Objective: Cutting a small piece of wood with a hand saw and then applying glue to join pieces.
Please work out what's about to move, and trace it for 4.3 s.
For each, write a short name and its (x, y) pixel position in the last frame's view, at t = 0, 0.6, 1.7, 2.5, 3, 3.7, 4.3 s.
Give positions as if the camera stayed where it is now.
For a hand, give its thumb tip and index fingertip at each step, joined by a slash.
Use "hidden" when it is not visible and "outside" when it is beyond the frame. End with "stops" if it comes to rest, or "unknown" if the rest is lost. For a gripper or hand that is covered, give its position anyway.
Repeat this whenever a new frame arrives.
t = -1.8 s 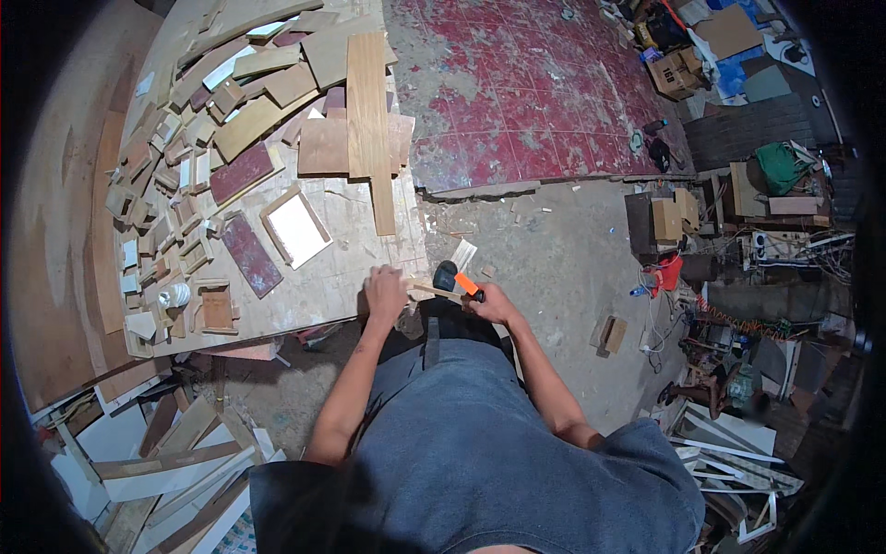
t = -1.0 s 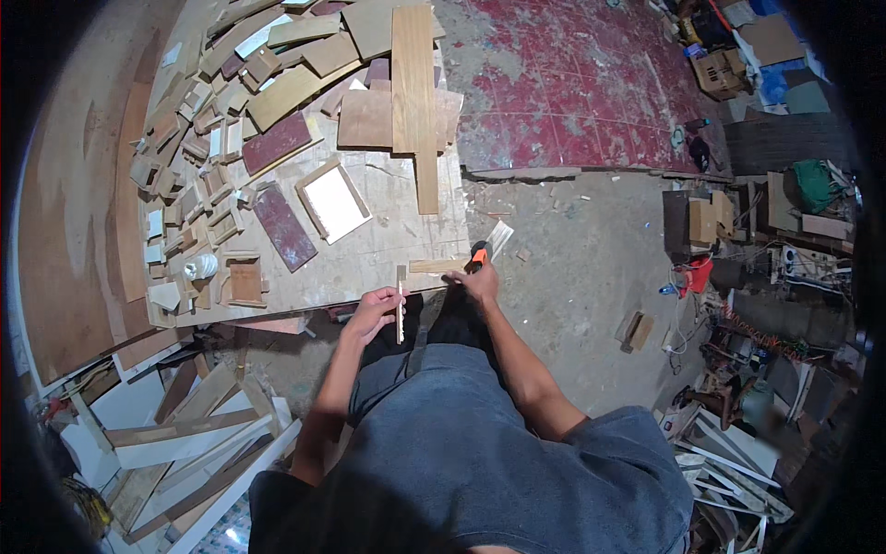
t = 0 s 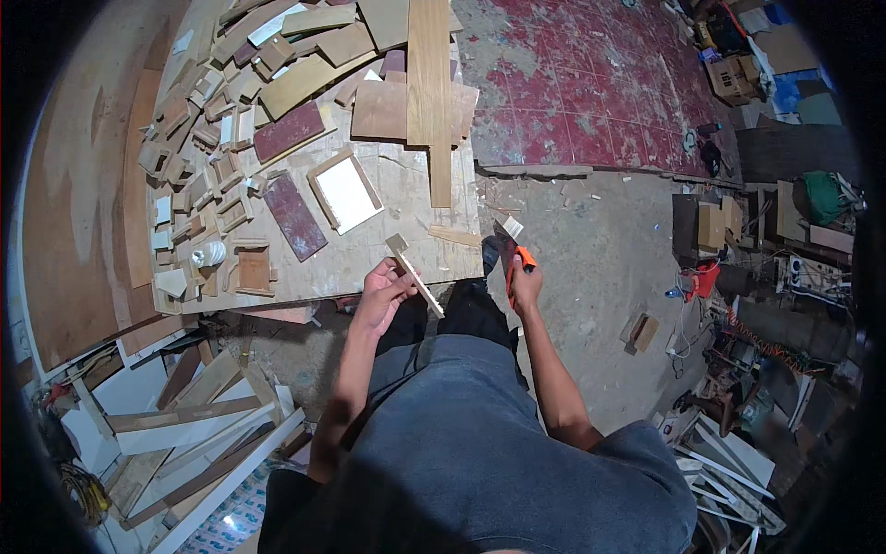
hand saw with orange handle: (512, 252) (516, 251) (532, 242) (526, 238) (522, 239) (547, 240) (530, 261)
thin narrow wood strip: (415, 276) (482, 260) (487, 242) (494, 241) (497, 238) (500, 242) (520, 210)
left hand: (409, 276)/(406, 264) (481, 256)/(482, 249) (484, 242)/(480, 237) (495, 242)/(496, 240) (492, 240)/(491, 240) (495, 235)/(494, 231) (518, 216)/(516, 211)
right hand: (516, 255)/(519, 256) (506, 292)/(519, 289) (522, 282)/(535, 284) (528, 295)/(537, 299) (522, 289)/(526, 280) (544, 285)/(551, 289) (527, 296)/(533, 297)

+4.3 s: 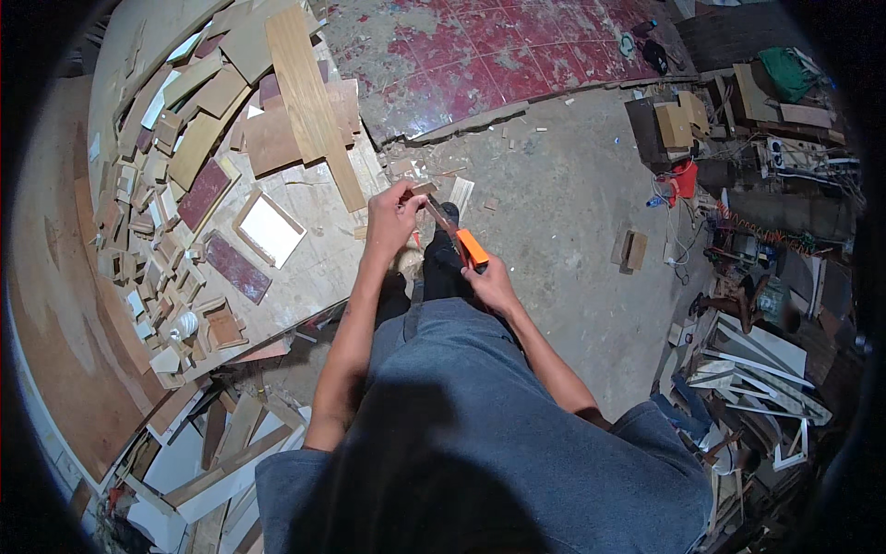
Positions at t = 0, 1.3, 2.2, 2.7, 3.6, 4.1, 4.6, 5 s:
hand saw with orange handle: (457, 234) (465, 221) (471, 229) (447, 215) (419, 218) (421, 218) (451, 222) (432, 221)
short flat wood slat: (363, 233) hidden (347, 262) (335, 273) stops
thin narrow wood strip: (421, 191) (406, 241) (410, 241) (411, 241) (412, 239) (413, 236) (403, 220) (402, 213)
left hand: (420, 198)/(417, 193) (400, 217)/(401, 210) (357, 266)/(355, 262) (403, 216)/(399, 218) (407, 233)/(402, 219) (410, 231)/(405, 220) (397, 222)/(396, 212) (396, 215)/(398, 214)
right hand: (464, 271)/(471, 269) (468, 265)/(477, 264) (471, 265)/(481, 273) (450, 254)/(464, 261) (431, 266)/(442, 270) (435, 265)/(445, 269) (459, 271)/(473, 275) (448, 279)/(459, 280)

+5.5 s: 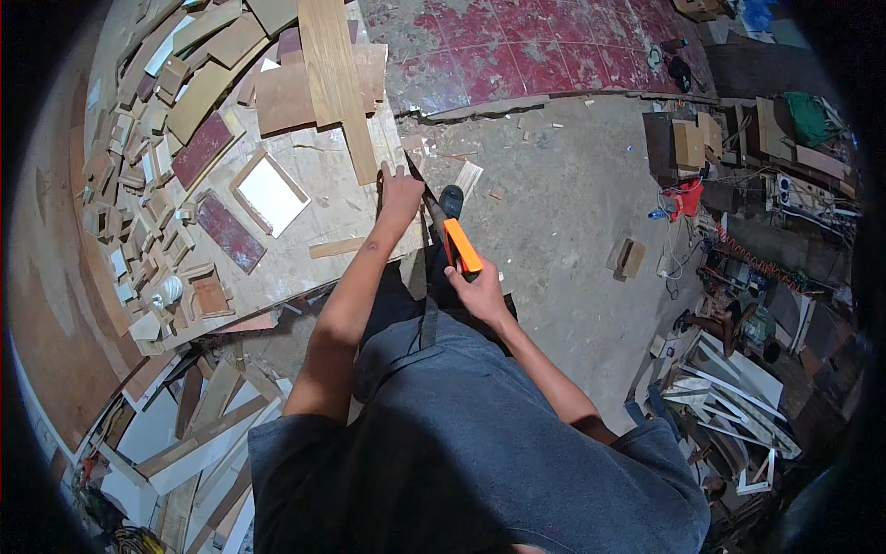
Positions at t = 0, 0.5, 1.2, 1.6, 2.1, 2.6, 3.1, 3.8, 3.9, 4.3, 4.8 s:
left hand: (411, 190)/(412, 192) (411, 201)/(412, 197) (406, 205)/(381, 196) (407, 201)/(396, 185) (407, 209)/(398, 200) (408, 199)/(404, 193) (405, 200)/(406, 200) (414, 199)/(405, 194) (412, 196)/(407, 190) (415, 212)/(413, 192) (411, 211)/(411, 181)
right hand: (449, 268)/(459, 268) (460, 256)/(474, 261) (469, 256)/(482, 259) (465, 258)/(478, 259) (467, 261)/(481, 264) (461, 263)/(474, 267) (455, 265)/(467, 268) stops

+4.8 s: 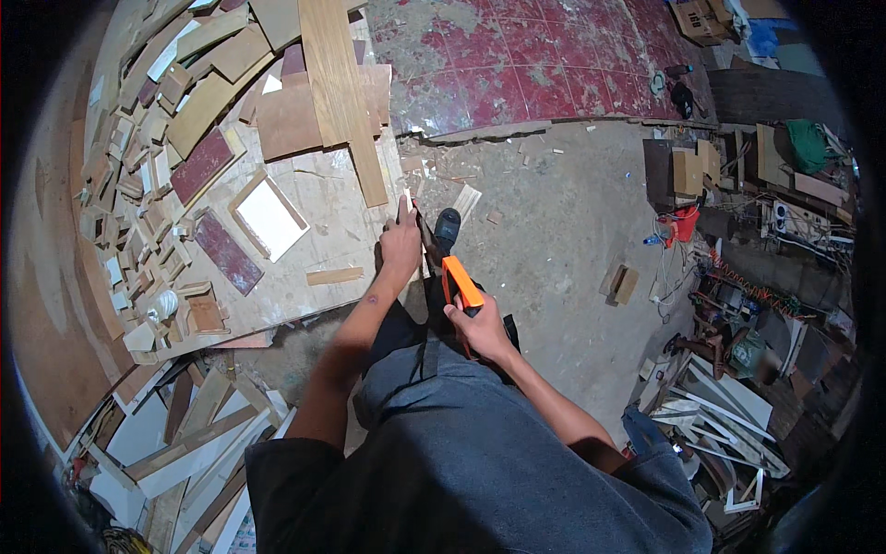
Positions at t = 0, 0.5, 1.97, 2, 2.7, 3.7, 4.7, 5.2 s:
hand saw with orange handle: (442, 258) (443, 255) (440, 245) (441, 243) (462, 239) (458, 246) (463, 237) (487, 220)
thin narrow wood strip: (415, 229) (414, 230) (413, 224) (413, 222) (406, 227) (393, 238) (356, 224) (360, 245)
left hand: (409, 241)/(411, 210) (411, 250)/(410, 211) (413, 249)/(411, 207) (413, 250)/(411, 207) (408, 245)/(405, 234) (384, 232)/(381, 234) (348, 235)/(340, 240) (371, 251)/(366, 258)
right hand: (448, 307)/(460, 312) (448, 305)/(461, 310) (440, 275)/(450, 278) (442, 272)/(453, 275) (462, 262)/(471, 261) (458, 273)/(468, 274) (465, 261)/(474, 259) (498, 268)/(509, 272)

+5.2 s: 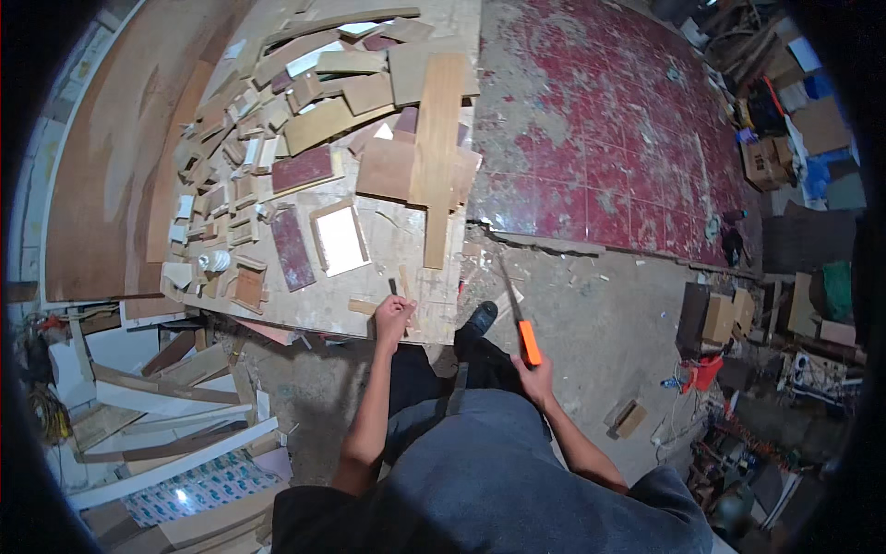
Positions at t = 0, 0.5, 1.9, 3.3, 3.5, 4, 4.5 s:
hand saw with orange handle: (519, 313) (503, 287) (416, 243) stops
thin narrow wood strip: (406, 294) (366, 329) (374, 264) (370, 246) stops
left hand: (412, 303)/(406, 307) (367, 324)/(363, 326) (366, 281)/(367, 276) (367, 233)/(363, 234) stops
right hand: (515, 355)/(523, 362) (483, 372)/(493, 376) (386, 267)/(388, 252) (372, 264)/(378, 261) (374, 266)/(382, 260) (372, 262)/(375, 246) (377, 270)/(377, 245)

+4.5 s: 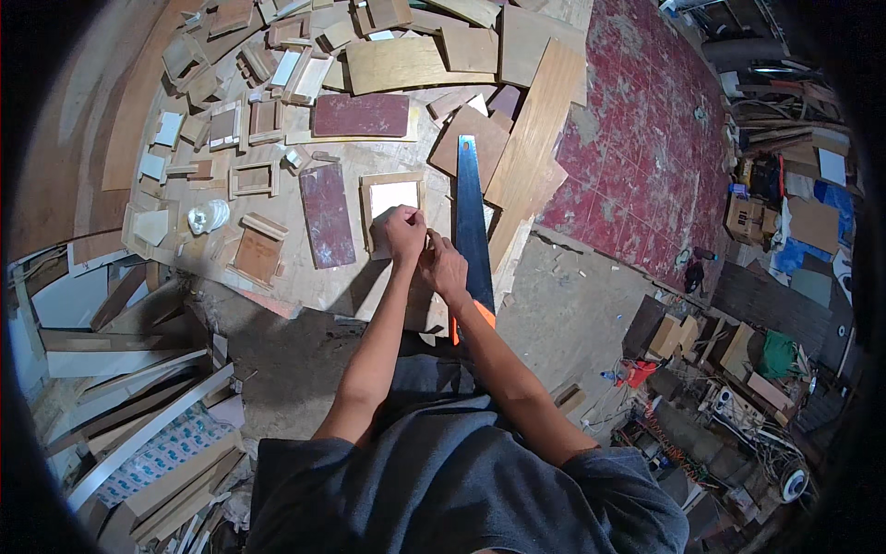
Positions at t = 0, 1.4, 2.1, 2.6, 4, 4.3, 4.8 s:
thin narrow wood strip: (424, 226) (424, 216) (422, 220) (424, 217) (336, 317) (312, 326) (283, 358)
left hand: (421, 211)/(416, 213) (369, 312)/(368, 310) (363, 340)/(361, 338) (367, 347)/(365, 345) (314, 311)/(328, 293) (306, 327)/(310, 307) (277, 360)/(272, 342)
right hand: (425, 259)/(429, 231) (428, 243)/(430, 201) (430, 245)/(425, 198) (429, 244)/(426, 196) (344, 330)/(334, 326) (318, 338)/(312, 340) (217, 226)/(220, 207)

